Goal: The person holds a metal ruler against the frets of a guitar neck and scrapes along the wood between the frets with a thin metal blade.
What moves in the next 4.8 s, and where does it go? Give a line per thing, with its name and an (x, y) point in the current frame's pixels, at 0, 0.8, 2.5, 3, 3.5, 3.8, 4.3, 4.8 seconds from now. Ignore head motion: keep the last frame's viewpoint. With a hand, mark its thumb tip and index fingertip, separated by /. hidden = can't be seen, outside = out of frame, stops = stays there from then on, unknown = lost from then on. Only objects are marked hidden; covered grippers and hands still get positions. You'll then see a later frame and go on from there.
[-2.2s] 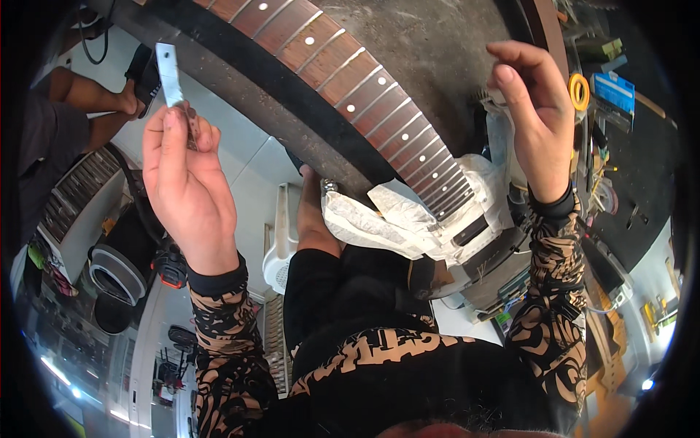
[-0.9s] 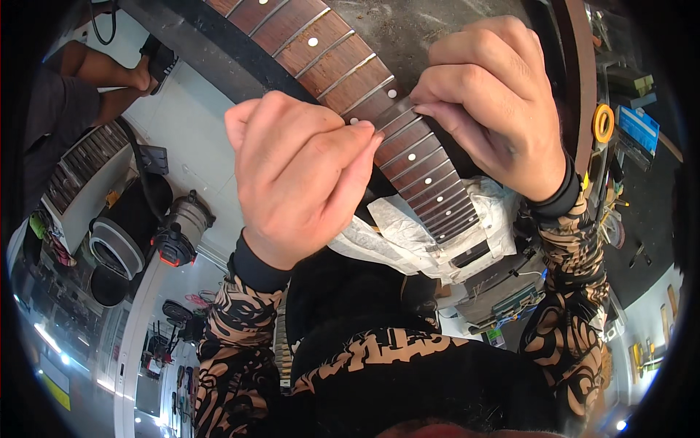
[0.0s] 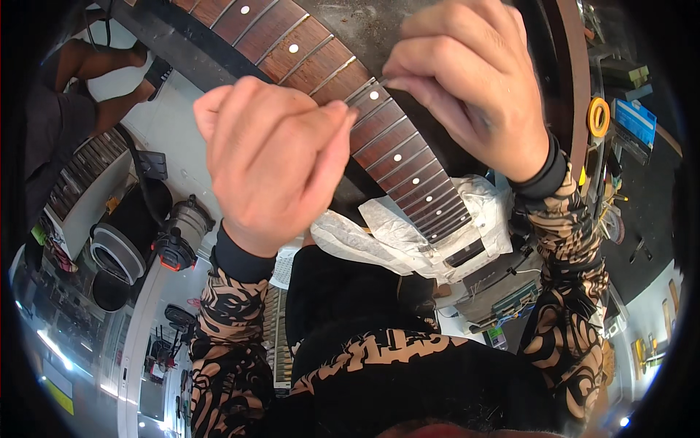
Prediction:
thin metal scraper blade: (363, 94) (375, 121) (355, 103) (370, 127) (365, 131) (362, 132) (346, 118) (359, 139)
left hand: (333, 110)/(337, 104) (340, 136)/(347, 134) (326, 131)/(329, 128) (336, 145)/(342, 144) (337, 147)/(333, 146) (341, 151)/(333, 153) (326, 138)/(320, 145) (334, 150)/(328, 159)
right hand: (399, 86)/(397, 67) (411, 111)/(405, 90) (397, 103)/(383, 81) (407, 116)/(393, 95) (401, 123)/(391, 102) (399, 126)/(385, 106) (392, 114)/(371, 93) (401, 130)/(382, 111)

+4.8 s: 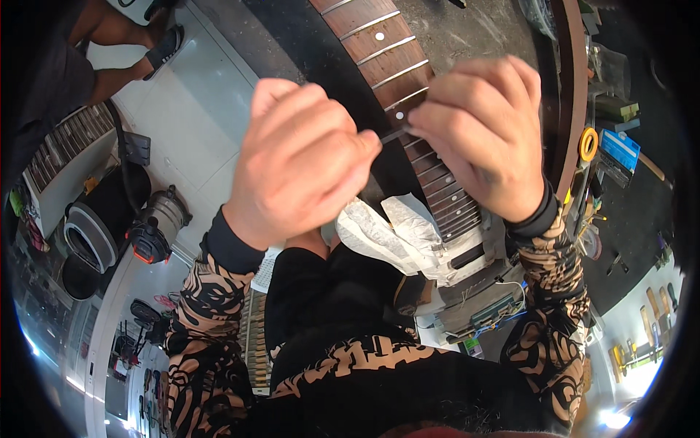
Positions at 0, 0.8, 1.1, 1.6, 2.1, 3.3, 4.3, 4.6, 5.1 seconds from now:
thin metal scraper blade: (393, 136) (399, 99) (434, 125) (431, 131) (423, 118) (415, 109) (419, 139) (417, 142) (407, 135)
left hand: (362, 144)/(365, 149) (349, 114)/(354, 109) (398, 145)/(402, 142) (393, 143)/(406, 142) (391, 134)/(404, 132) (385, 123)/(393, 126) (387, 152)/(387, 157) (387, 153)/(388, 156) (377, 146)/(379, 148)
right hand: (428, 134)/(422, 113) (488, 93)/(500, 45) (458, 120)/(463, 89) (451, 126)/(460, 109) (446, 112)/(453, 94) (444, 111)/(446, 91) (443, 132)/(448, 118) (444, 137)/(446, 124) (437, 128)/(435, 113)

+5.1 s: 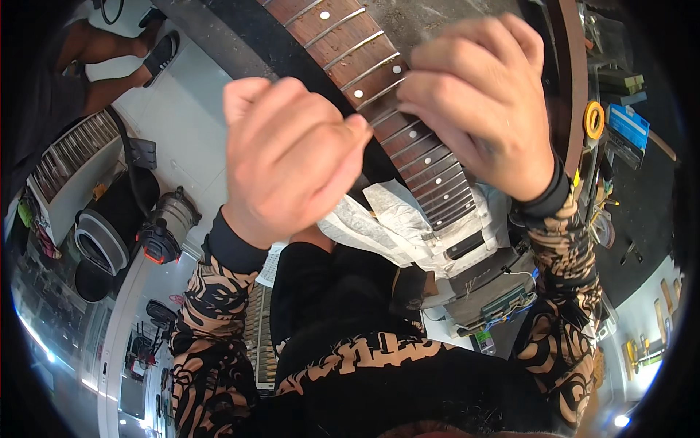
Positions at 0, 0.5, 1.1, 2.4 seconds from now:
thin metal scraper blade: (383, 116) (371, 101) (368, 105) (376, 131)
left hand: (355, 131)/(352, 132) (339, 115)/(346, 114) (342, 124)/(345, 127) (355, 153)/(348, 155)
right hand: (417, 106)/(408, 89) (409, 99)/(397, 79) (406, 104)/(395, 82) (405, 124)/(393, 112)

